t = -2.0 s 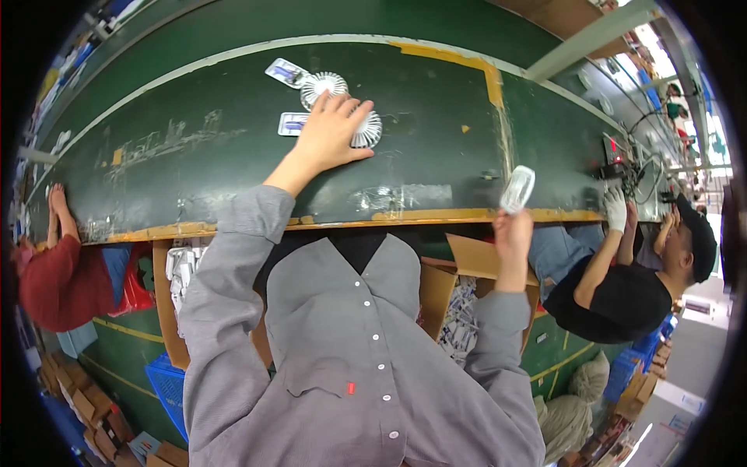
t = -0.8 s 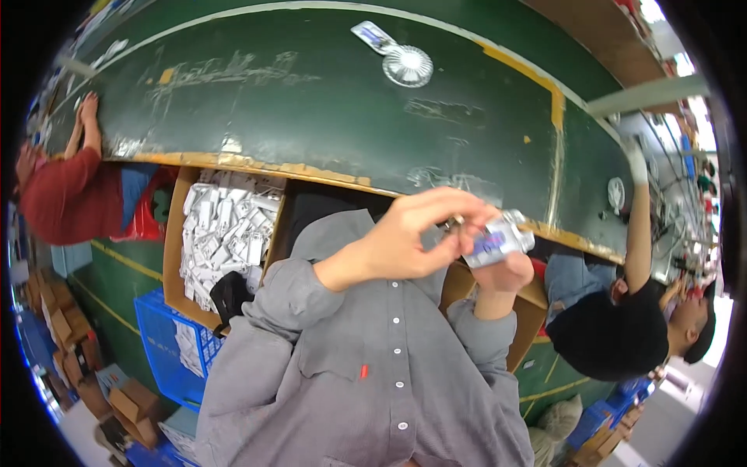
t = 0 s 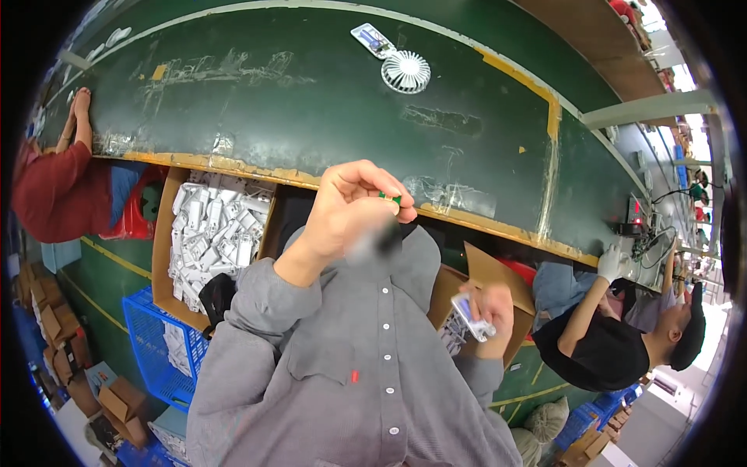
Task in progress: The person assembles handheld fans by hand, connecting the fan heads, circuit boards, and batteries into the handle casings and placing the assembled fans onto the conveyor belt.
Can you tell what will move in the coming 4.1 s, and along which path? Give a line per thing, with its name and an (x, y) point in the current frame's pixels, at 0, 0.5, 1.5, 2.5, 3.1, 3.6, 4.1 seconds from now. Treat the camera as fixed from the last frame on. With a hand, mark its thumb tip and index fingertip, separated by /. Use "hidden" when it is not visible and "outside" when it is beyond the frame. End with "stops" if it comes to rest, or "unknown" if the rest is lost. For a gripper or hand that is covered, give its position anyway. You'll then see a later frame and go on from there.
white fan head with circuit board: (376, 237) (446, 228) (513, 219) (607, 208) stops
white fan head with circuit board: (405, 72) (405, 72) (397, 66) (394, 139) (400, 179) (387, 223) (381, 171)
white handle casing with purple battery: (372, 41) (372, 41) (370, 35) (491, 243) (445, 251) hidden hidden
left hand: (390, 204)/(392, 192) (458, 251)/(470, 251) (405, 71)/(392, 30) (362, 123)/(441, 153) (406, 203)/(408, 197) (433, 257)/(449, 252) (398, 195)/(407, 184)
right hand: (495, 298)/(492, 317) (489, 279)/(472, 229) (544, 225)/(533, 213) (478, 252)/(462, 221) (485, 234)/(464, 245) (442, 261)/(433, 271) (468, 332)/(475, 334)

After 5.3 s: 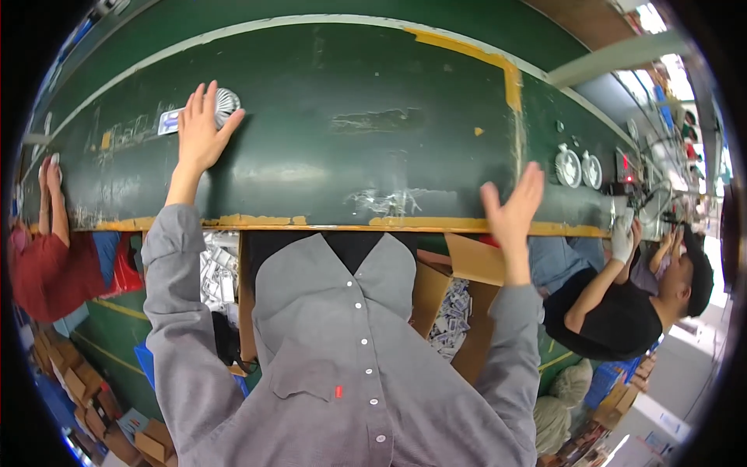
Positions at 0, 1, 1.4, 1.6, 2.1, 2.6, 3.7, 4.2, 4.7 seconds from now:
white fan head with circuit board: (222, 107) (224, 107) (224, 108) (208, 110) (116, 135) (90, 157) (350, 241) (384, 268) (412, 291)
white handle casing with purple battery: (173, 120) (172, 111) (171, 113) (162, 116) (169, 124) (151, 148) (446, 281) (427, 340) (432, 366)
left hand: (237, 112)/(213, 82) (247, 118)/(220, 85) (250, 119)/(224, 85) (229, 126)/(202, 95) (102, 167)/(125, 130) (90, 190)/(105, 149) (340, 248)/(331, 172) (393, 286)/(406, 280) (375, 289)/(379, 284)
right hand: (489, 189)/(529, 163) (458, 157)/(499, 137) outside (308, 146)/(280, 103) (259, 123)/(231, 95) (200, 117)/(188, 92) (521, 263)/(432, 269) (406, 298)/(413, 278) (410, 335)/(409, 341)

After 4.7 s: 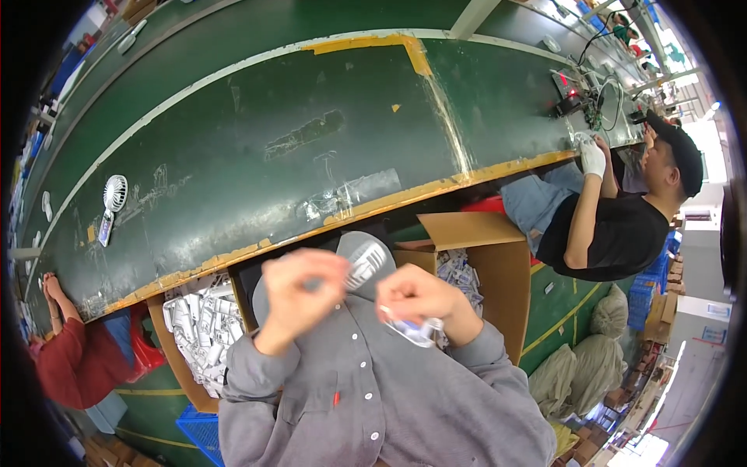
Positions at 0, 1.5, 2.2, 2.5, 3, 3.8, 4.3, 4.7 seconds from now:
white fan head with circuit board: (365, 263) (374, 261) (508, 91) stops
white fan head with circuit board: (116, 193) (116, 193) (122, 190) (184, 139) (218, 203) hidden hidden (277, 296)
white handle casing with purple battery: (105, 228) (105, 228) (105, 234) (199, 164) (341, 232) (353, 272) (354, 301) (347, 325)
left hand: (335, 274)/(336, 268) (292, 182)/(353, 176) (139, 188)/(109, 190) (173, 156)/(175, 139) (193, 238)/(218, 188) (342, 266)/(348, 248) (340, 268)/(332, 264) (339, 288)/(338, 283)
right hand: (386, 308)/(390, 315) (396, 219)/(369, 218) (470, 113)/(484, 100) (351, 194)/(362, 143) (339, 215)/(335, 195) (407, 206)/(389, 235) (359, 255)/(357, 269) (373, 279)/(369, 288)

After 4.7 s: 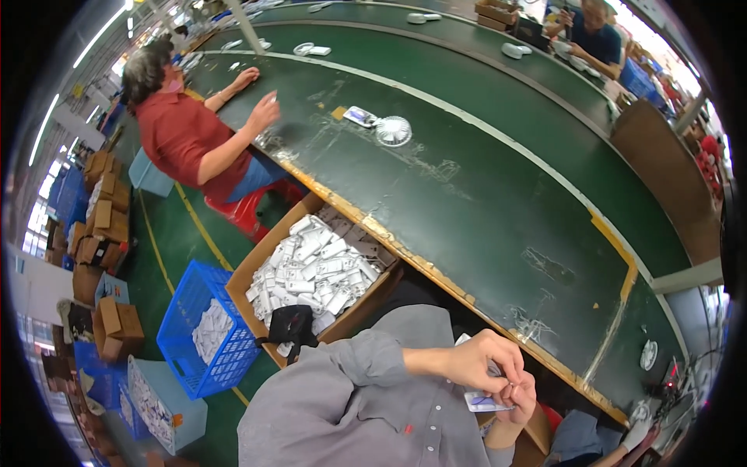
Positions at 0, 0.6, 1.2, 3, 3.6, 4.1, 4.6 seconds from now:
white fan head with circuit board: (465, 342) (512, 297) (559, 336) (612, 368) (625, 355) (642, 356) (642, 356)
white fan head with circuit board: (393, 131) (393, 131) (393, 131) (500, 288) (508, 310) (549, 352) (501, 330)
white handle casing with purple battery: (361, 117) (361, 117) (361, 117) (537, 325) (542, 348) (524, 373) (507, 394)
left hand: (505, 379)/(510, 376) (501, 293)/(504, 284) (559, 281)/(569, 247) (487, 252)/(520, 274) (496, 269)/(528, 294) (548, 328)/(553, 323) (493, 289)/(518, 305)
right hand: (519, 391)/(506, 393) (499, 451)/(500, 453) (548, 363)/(557, 345) (612, 385)/(613, 375) (613, 362)/(619, 359) (528, 371)/(544, 338) (501, 378)/(503, 368)

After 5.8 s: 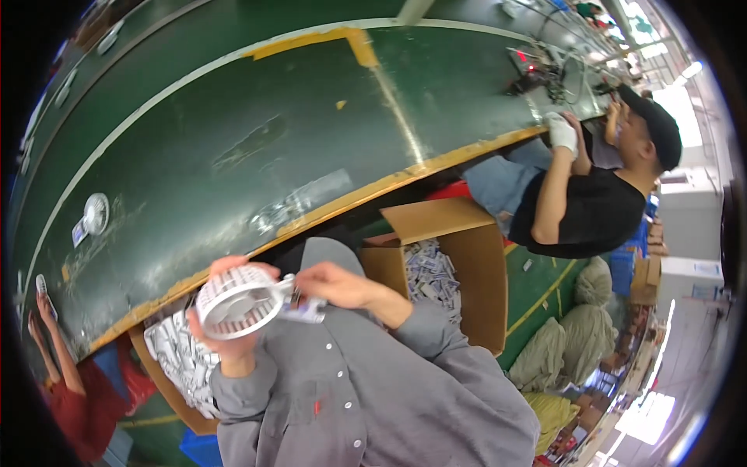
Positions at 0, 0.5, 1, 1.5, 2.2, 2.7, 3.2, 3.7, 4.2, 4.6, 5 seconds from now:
white fan head with circuit board: (239, 301) (280, 277) (260, 304) (258, 300) (273, 300) (246, 288) (362, 179) (437, 106) (473, 95) stops
white handheld fan with open handle: hidden (69, 236) (69, 236) (69, 236) (69, 236) (69, 236) (69, 236) (70, 228) (93, 199) (168, 165) (168, 165)
white handheld fan with open handle: hidden hidden hidden hidden hidden hidden hidden (55, 256) (55, 256) (65, 234) (118, 184)
white handle casing with purple battery: (303, 309) (317, 313) (327, 314) (336, 314) (437, 342) hidden hidden hidden hidden hidden hidden
left hand: (183, 309)/(241, 253) (240, 306)/(219, 262) (321, 298)/(320, 282) (317, 297)/(319, 287) (273, 279)/(270, 269) (192, 268)/(184, 253) (120, 234)/(103, 228) (83, 249)/(68, 260) (115, 209)/(91, 210) (100, 229)/(80, 236) (188, 166)/(146, 162)
right hand: (301, 286)/(295, 296) (309, 278)/(314, 293) (330, 289)/(335, 288) (330, 292)/(340, 298) (435, 316)/(443, 326) (367, 267)/(347, 252) (400, 172)/(384, 167) (442, 114)/(446, 112) (389, 123)/(396, 104) (323, 210)/(320, 185) (299, 224)/(297, 201)

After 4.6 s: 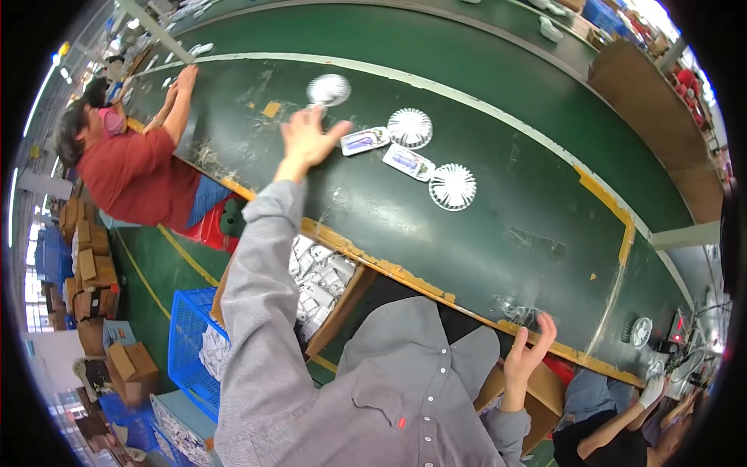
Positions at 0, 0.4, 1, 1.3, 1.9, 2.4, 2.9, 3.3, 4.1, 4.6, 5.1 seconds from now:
white handheld fan with open handle: (439, 180) (439, 180) (551, 331) (447, 375) (498, 300) (514, 283) (488, 301) (466, 351) (537, 383) (543, 386) (551, 380)
white handheld fan with open handle: (324, 96) (438, 144) (452, 155) stops
left hand: (348, 128)/(317, 106) (484, 199)/(455, 150) (541, 280)/(541, 257) (517, 317)/(532, 300) (517, 368)/(534, 354) (529, 338)/(534, 342) (526, 331)/(520, 343) (531, 342)/(537, 333) (523, 372)/(535, 367) (514, 372)/(525, 371) (513, 365)/(524, 353)
right hand: (527, 330)/(541, 316) (508, 324)/(521, 309) (526, 330)/(535, 316) (544, 335)/(544, 303) (595, 302)/(592, 286) (645, 288)/(644, 282) (580, 295)/(576, 289) (509, 301)/(502, 293) (556, 356)/(528, 344) (540, 365)/(523, 351) (562, 387)/(543, 373)

